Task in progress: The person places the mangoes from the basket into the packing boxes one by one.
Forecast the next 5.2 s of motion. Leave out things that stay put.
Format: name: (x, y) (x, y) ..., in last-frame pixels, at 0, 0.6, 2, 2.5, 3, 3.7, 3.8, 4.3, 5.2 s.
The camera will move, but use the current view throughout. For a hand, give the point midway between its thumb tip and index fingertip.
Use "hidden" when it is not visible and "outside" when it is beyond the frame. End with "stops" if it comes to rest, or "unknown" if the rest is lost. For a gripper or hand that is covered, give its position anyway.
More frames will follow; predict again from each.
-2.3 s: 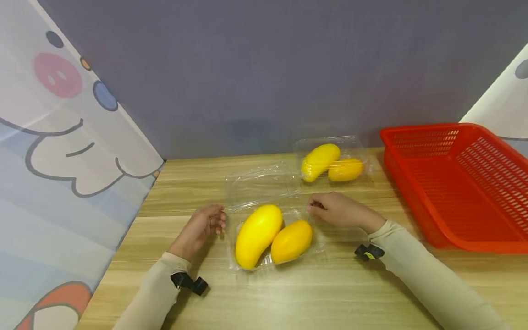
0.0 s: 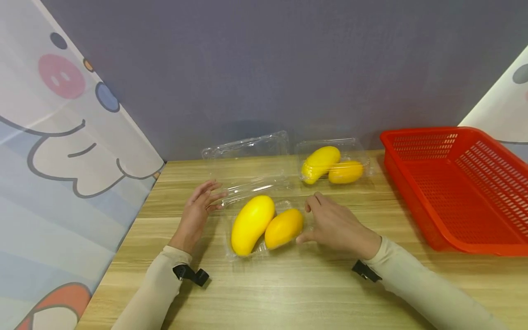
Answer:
left hand: (208, 185) (209, 185) (217, 216) (219, 211) (217, 222) (222, 246) (224, 248) stops
right hand: (303, 230) (299, 208) (311, 225) (306, 218) (306, 221) (308, 228) stops

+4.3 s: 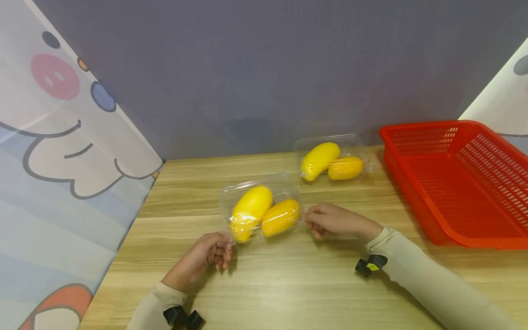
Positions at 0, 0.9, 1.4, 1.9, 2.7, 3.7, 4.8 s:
right hand: (309, 228) (309, 229) (309, 228) (309, 227) (309, 227) (308, 226) (306, 208)

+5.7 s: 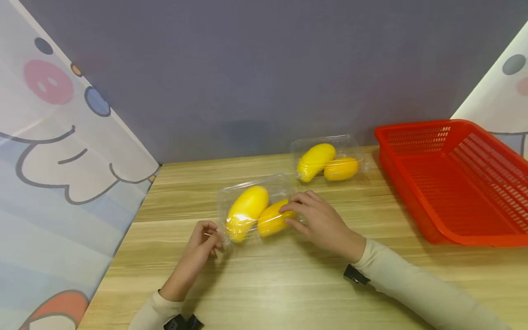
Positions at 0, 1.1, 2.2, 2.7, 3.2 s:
clear plastic clamshell box with two mangoes: (258, 210) (257, 210) (254, 186) (255, 177) hidden
left hand: (216, 235) (235, 236) (231, 204) (231, 192) unknown
right hand: (282, 221) (280, 221) (273, 194) (271, 185) unknown

